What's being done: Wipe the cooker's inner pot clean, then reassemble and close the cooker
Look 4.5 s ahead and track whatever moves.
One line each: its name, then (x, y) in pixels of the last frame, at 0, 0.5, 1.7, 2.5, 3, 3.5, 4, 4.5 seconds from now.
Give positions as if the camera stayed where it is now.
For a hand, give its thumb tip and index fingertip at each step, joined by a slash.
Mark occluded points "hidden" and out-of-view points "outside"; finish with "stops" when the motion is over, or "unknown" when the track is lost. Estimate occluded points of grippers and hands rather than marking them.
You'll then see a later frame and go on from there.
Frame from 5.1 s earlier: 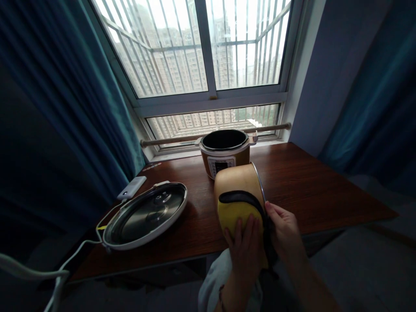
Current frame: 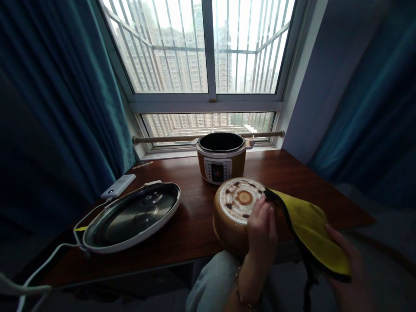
gold inner pot: (239, 214) (235, 207) (236, 210) (246, 214) (249, 214) stops
yellow and grey cloth: (309, 230) (260, 205) (252, 201) (245, 190) (264, 181) (274, 188) (270, 190) (268, 190)
left hand: (269, 210)/(275, 201) (241, 224)/(229, 209) (230, 218)/(215, 209) stops
right hand: (323, 220)/(315, 209) (257, 216)/(252, 212) (253, 219)/(243, 207) (232, 179)/(231, 180) (250, 178)/(247, 185) (265, 179)/(260, 181) (260, 180)/(257, 179) (260, 180)/(255, 180)

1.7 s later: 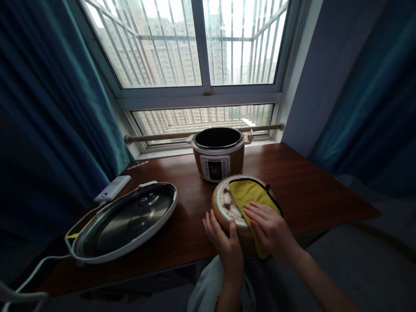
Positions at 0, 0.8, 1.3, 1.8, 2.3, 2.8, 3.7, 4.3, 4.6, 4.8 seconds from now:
gold inner pot: (235, 212) (246, 216) (249, 216) (252, 216) (250, 215) (249, 214) (257, 210) (259, 209) (256, 213) (254, 214)
yellow and grey cloth: (252, 201) (244, 189) (264, 178) (275, 185) (271, 187) (269, 188) (239, 213) (233, 212) (229, 203) (231, 194)
left hand: (229, 220)/(213, 210) (229, 220)/(213, 211) (229, 221)/(215, 211) (230, 222)/(217, 211) (229, 222)/(216, 211) (229, 221)/(216, 211) (215, 224)/(212, 213) (255, 227)/(249, 207) (240, 204)/(245, 195) (239, 192)/(245, 186)
right hand: (254, 221)/(242, 209) (230, 178)/(230, 178) (250, 176)/(247, 183) (265, 176)/(260, 178) (260, 178)/(257, 177) (260, 178)/(255, 177) (230, 235)/(218, 224) (270, 196)/(269, 184) stops

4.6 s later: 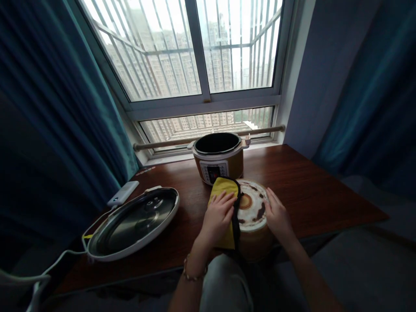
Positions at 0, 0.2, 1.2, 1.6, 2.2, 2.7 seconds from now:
gold inner pot: (251, 217) (248, 217) (244, 217) (247, 220) (248, 218) (254, 204)
yellow and grey cloth: (225, 206) (227, 198) (208, 245) (210, 243) (213, 239) (215, 237)
left hand: (234, 208)/(240, 199) (234, 196)/(241, 190) (198, 231)/(202, 230) unknown
right hand: (266, 200)/(265, 190) (266, 200)/(265, 189) (272, 202)/(271, 191) (281, 249)/(276, 230) (273, 247)/(277, 231) (287, 227)/(284, 214)

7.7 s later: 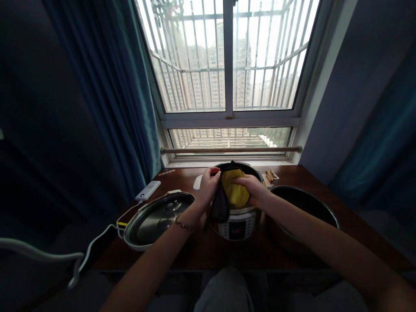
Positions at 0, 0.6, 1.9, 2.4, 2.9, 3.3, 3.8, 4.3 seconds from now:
gold inner pot: (304, 218) (304, 218) (304, 218) (304, 218) (304, 218) (302, 218) (333, 230) (268, 163)
yellow and grey cloth: (230, 191) (248, 193) (216, 189) (202, 232) (206, 253) stops
right hand: (233, 177)/(231, 176) (246, 191)/(252, 193) (266, 283)/(254, 240) outside/(286, 301) (359, 230)/(362, 233) (330, 213)/(328, 210) (383, 221)/(378, 212) (318, 140)/(315, 139)

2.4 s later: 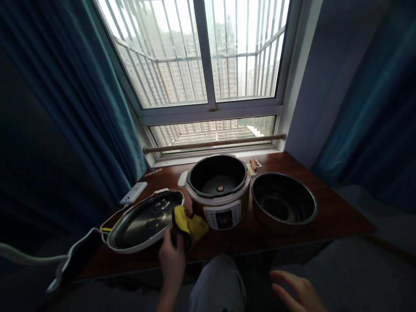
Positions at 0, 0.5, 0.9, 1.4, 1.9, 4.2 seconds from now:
gold inner pot: (283, 204) (283, 204) (283, 201) (306, 208) (238, 151) (218, 176)
yellow and grey cloth: (188, 227) (195, 246) stops
left hand: (180, 229)/(178, 221) (238, 227)/(240, 221) (263, 200)/(250, 192) (266, 213)/(257, 193) (125, 149)/(170, 129) (172, 177)/(171, 174)
right hand: (274, 288)/(268, 276) (331, 205)/(334, 207) (308, 193)/(306, 190) (348, 195)/(345, 187) (287, 125)/(284, 124) (249, 159)/(249, 155)

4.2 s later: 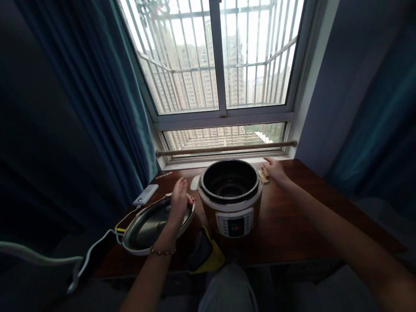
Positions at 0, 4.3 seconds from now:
white and steel cooker lid: (153, 224) (214, 152)
left hand: (188, 181)/(186, 177) (197, 134)/(199, 130)
right hand: (262, 166)/(262, 161) (289, 158)/(282, 162)

